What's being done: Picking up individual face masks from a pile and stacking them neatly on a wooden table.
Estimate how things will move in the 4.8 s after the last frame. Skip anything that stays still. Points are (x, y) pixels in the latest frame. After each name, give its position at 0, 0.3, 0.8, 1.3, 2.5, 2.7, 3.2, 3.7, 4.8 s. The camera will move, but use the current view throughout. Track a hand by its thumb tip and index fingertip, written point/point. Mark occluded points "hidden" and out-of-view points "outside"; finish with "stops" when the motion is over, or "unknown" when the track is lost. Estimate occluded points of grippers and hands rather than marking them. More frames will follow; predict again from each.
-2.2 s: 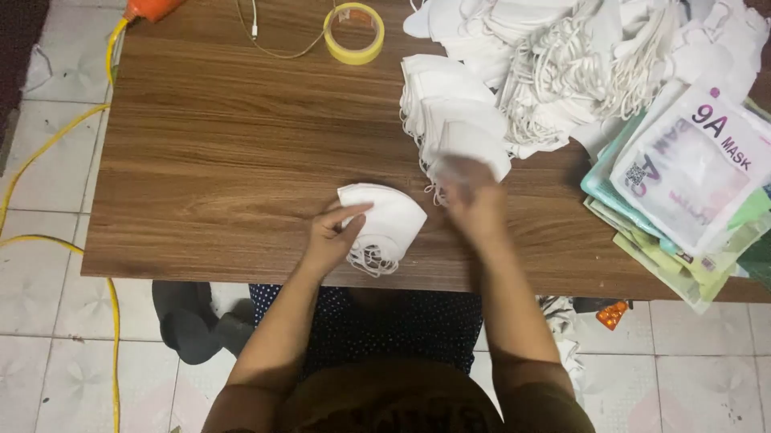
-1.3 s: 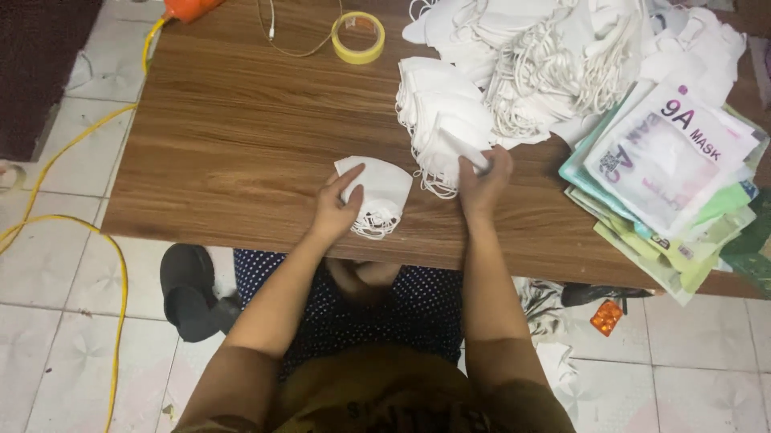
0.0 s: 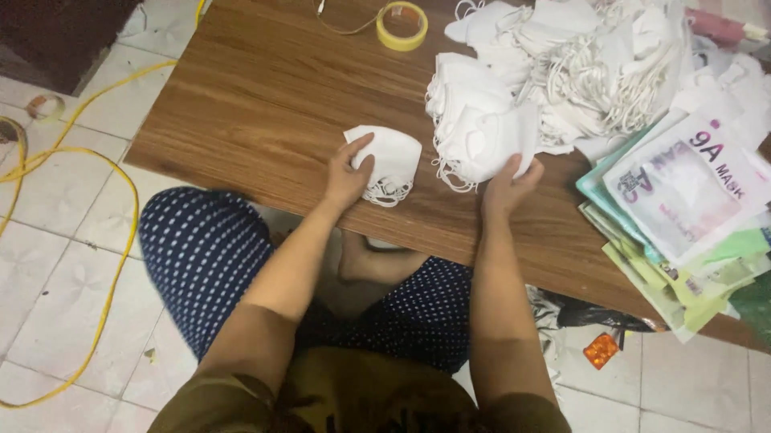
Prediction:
stack of white face masks: (388, 161) (379, 158) (345, 136) (348, 118) (362, 119) (356, 101) (338, 82) stops
stack of white face masks: hidden hidden hidden hidden hidden hidden (411, 166) (409, 164) (396, 161)
white face mask: (502, 142) (493, 134) (433, 106) (363, 144) hidden hidden hidden hidden hidden
white face mask: hidden hidden hidden hidden hidden hidden hidden (449, 110) (452, 132)
left hand: (371, 159)/(372, 134) (364, 162)/(367, 138) (343, 143)/(346, 137) (345, 126)/(352, 129) (351, 116)/(354, 117) (350, 104)/(355, 95) (381, 137)/(393, 136) (386, 137)/(399, 135) (376, 135)/(388, 134)
right hand: (520, 154)/(524, 158) (513, 147)/(517, 153) (458, 113)/(474, 107) (384, 139)/(386, 140) (473, 127)/(476, 122) (478, 123)/(479, 120) (434, 152)/(433, 151) (429, 152)/(429, 152) (472, 122)/(482, 119)

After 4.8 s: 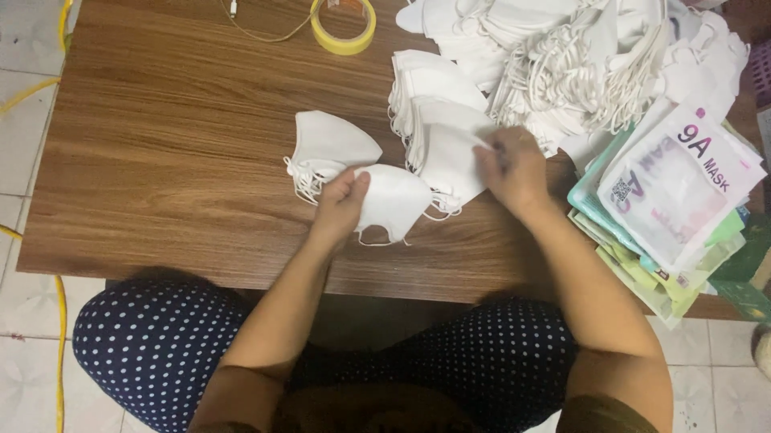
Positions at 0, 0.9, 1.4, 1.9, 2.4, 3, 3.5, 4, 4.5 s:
stack of white face masks: (392, 202) (402, 214) (401, 210) (394, 206) (395, 211) (400, 211) (400, 216) (400, 218) (387, 219)
white face mask: (455, 162) (412, 211) hidden hidden hidden hidden hidden hidden hidden
white face mask: hidden hidden (448, 158) (456, 151) (445, 158) (413, 209) (405, 213) hidden hidden
white face mask: hidden hidden hidden hidden hidden hidden (450, 146) (447, 158) (434, 217)
left hand: (363, 174)/(376, 168) (378, 182)/(388, 176) (371, 180)/(382, 176) (363, 177)/(373, 174) (369, 181)/(378, 179) (371, 180)/(381, 175) (379, 188)/(387, 184) (376, 191)/(385, 189) (371, 189)/(383, 185)
right hand: (476, 146)/(487, 141) (424, 189)/(431, 189) (459, 159)/(477, 127) (488, 124)/(486, 115) (455, 148)/(465, 129) (416, 189)/(421, 187) (405, 197)/(411, 194) (460, 147)/(471, 135) (433, 196)/(434, 184)

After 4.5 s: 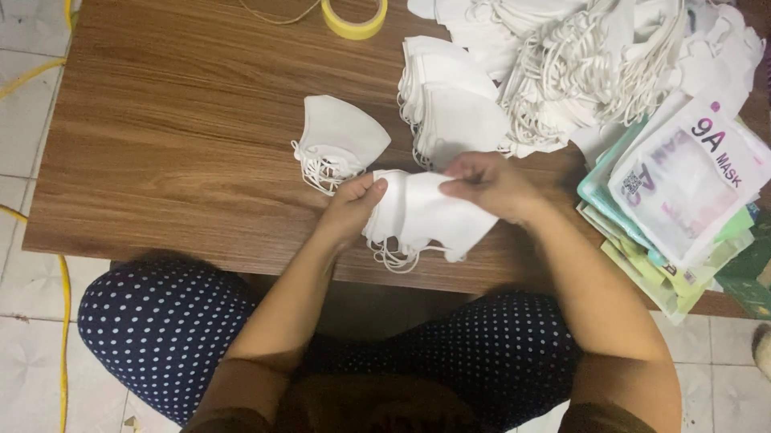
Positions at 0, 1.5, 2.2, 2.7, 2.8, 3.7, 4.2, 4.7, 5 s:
stack of white face masks: (395, 214) (409, 212) (412, 211) (415, 211) (415, 211) (415, 212) (414, 212) (412, 212) (403, 216)
white face mask: (464, 126) (454, 131) (430, 208) (425, 207) (422, 206) hidden hidden hidden hidden
white face mask: hidden hidden hidden hidden (455, 124) (455, 124) (455, 124) (457, 130) (449, 183)
right hand: (443, 193)/(445, 181) (468, 134)/(481, 103) (432, 190)/(441, 185) (425, 189)/(434, 185) (425, 189)/(435, 184) (465, 139)/(480, 111) (465, 142)/(479, 100) (480, 113)/(489, 103) (464, 159)/(465, 150)

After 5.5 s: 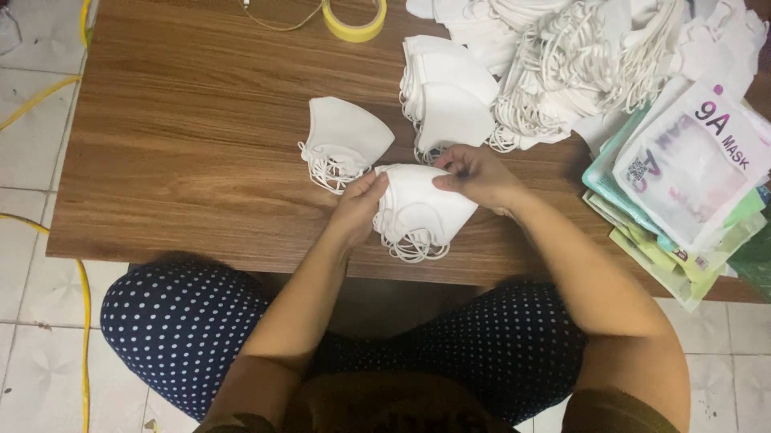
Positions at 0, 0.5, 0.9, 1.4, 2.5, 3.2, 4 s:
stack of white face masks: (346, 137) (346, 137) (346, 137) (346, 137) (346, 137) (346, 137) (384, 118)
stack of white face masks: (418, 208) (421, 208) (422, 209) (416, 213) (428, 214) (423, 216) (429, 222)
left hand: (382, 177)/(393, 170) (382, 171)/(399, 172) (391, 178)/(402, 174) (390, 181)/(398, 176) (403, 187)/(406, 179) (401, 193)/(406, 180) (412, 194)/(417, 186)
right hand: (433, 182)/(439, 169) (430, 182)/(438, 170) (432, 183)/(439, 175) (431, 184)/(433, 180) (453, 139)/(469, 104) (471, 81)/(478, 42) (397, 121)/(393, 94)

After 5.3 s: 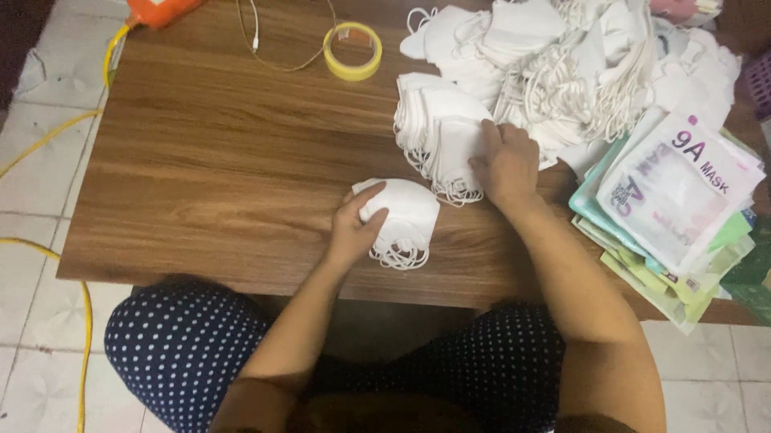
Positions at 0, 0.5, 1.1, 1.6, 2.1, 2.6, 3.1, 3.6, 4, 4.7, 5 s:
white face mask: (461, 154) (461, 154) (471, 141) (406, 214) hidden hidden hidden hidden hidden hidden hidden
white face mask: hidden hidden hidden (467, 150) (467, 150) (471, 157) (472, 175) (425, 218) (422, 220) hidden hidden
left hand: (385, 211)/(384, 185) (383, 209)/(388, 193) (383, 209)/(386, 193) (378, 198)/(382, 196) (381, 198)/(382, 196) (383, 199)/(384, 197) (376, 197)/(380, 195) (376, 195)/(385, 201) (380, 200)/(385, 197) stops
right hand: (474, 162)/(486, 123) (483, 164)/(492, 132) (496, 142)/(506, 132) (415, 209)/(413, 191) (476, 168)/(487, 137) (478, 169)/(492, 144) (478, 170)/(479, 158) (430, 207)/(430, 198) (424, 207)/(427, 201) (480, 168)/(497, 131) (487, 164)/(500, 132)

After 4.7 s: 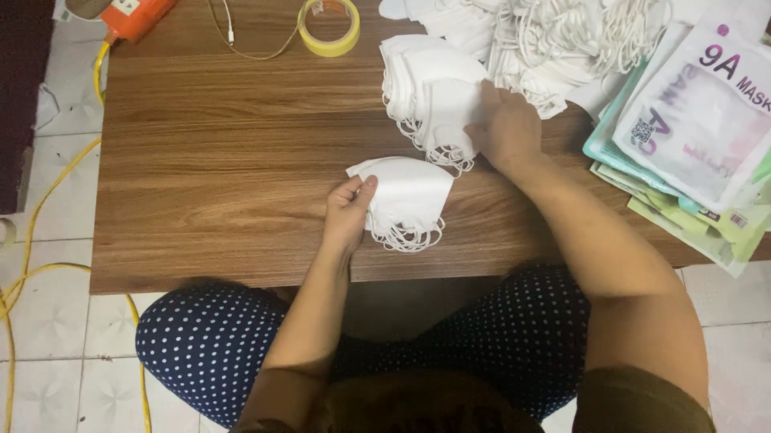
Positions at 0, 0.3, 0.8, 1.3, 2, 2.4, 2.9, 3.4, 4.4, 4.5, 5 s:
white face mask: (455, 115) (455, 115) (455, 115) (452, 124) (423, 197) (419, 201) (410, 197) hidden hidden hidden hidden
white face mask: hidden hidden hidden hidden (459, 115) (459, 115) (459, 115) (454, 120) (407, 189) (404, 193) (394, 190)
left hand: (371, 180)/(377, 175) (372, 183)/(378, 177) (373, 183)/(379, 178) (372, 179)/(377, 177) (370, 180)/(379, 179) (380, 185)/(386, 182) (372, 180)/(378, 177) (371, 178)/(375, 175) (361, 177)/(369, 169) (363, 179)/(370, 171) (356, 178)/(362, 167)
right hand: (473, 130)/(486, 85) (479, 124)/(488, 86) (466, 133)/(484, 83) (466, 130)/(479, 98) (422, 175)/(427, 170) (410, 181)/(417, 175) (444, 199)/(438, 182) (471, 135)/(484, 101) (417, 170)/(422, 170) (413, 178)/(419, 176) (404, 185)/(413, 139)

